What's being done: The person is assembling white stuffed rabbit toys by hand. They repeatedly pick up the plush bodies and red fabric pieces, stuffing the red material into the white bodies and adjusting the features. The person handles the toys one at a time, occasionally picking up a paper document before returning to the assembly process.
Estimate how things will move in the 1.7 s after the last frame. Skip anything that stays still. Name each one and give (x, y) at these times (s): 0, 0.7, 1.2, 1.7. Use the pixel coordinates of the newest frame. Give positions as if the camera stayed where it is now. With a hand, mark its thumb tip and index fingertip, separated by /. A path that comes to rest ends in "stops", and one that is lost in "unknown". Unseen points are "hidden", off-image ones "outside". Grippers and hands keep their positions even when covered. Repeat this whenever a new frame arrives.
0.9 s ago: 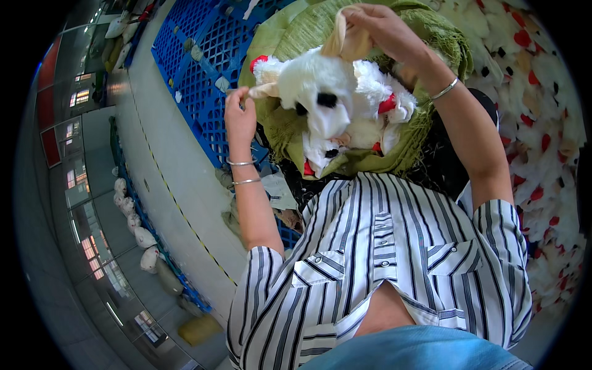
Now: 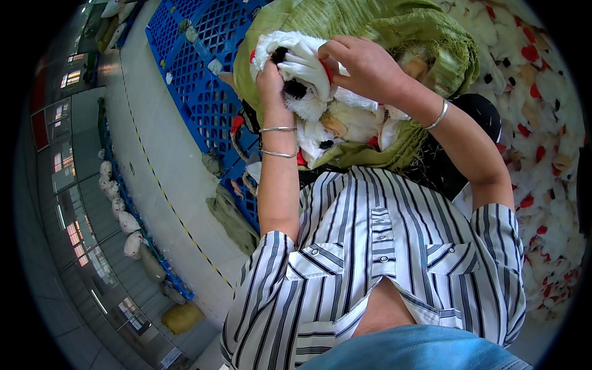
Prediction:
white plush toy skin with red paws: (319, 79) (339, 67) (319, 76) (347, 62)
left hand: (273, 51)/(284, 49) (284, 41)/(298, 48) (249, 21)/(272, 15) (324, 91)/(323, 90)
right hand: (328, 74)/(328, 60) (366, 24)/(356, 34) (340, 68)/(337, 65) (351, 49)/(356, 49)

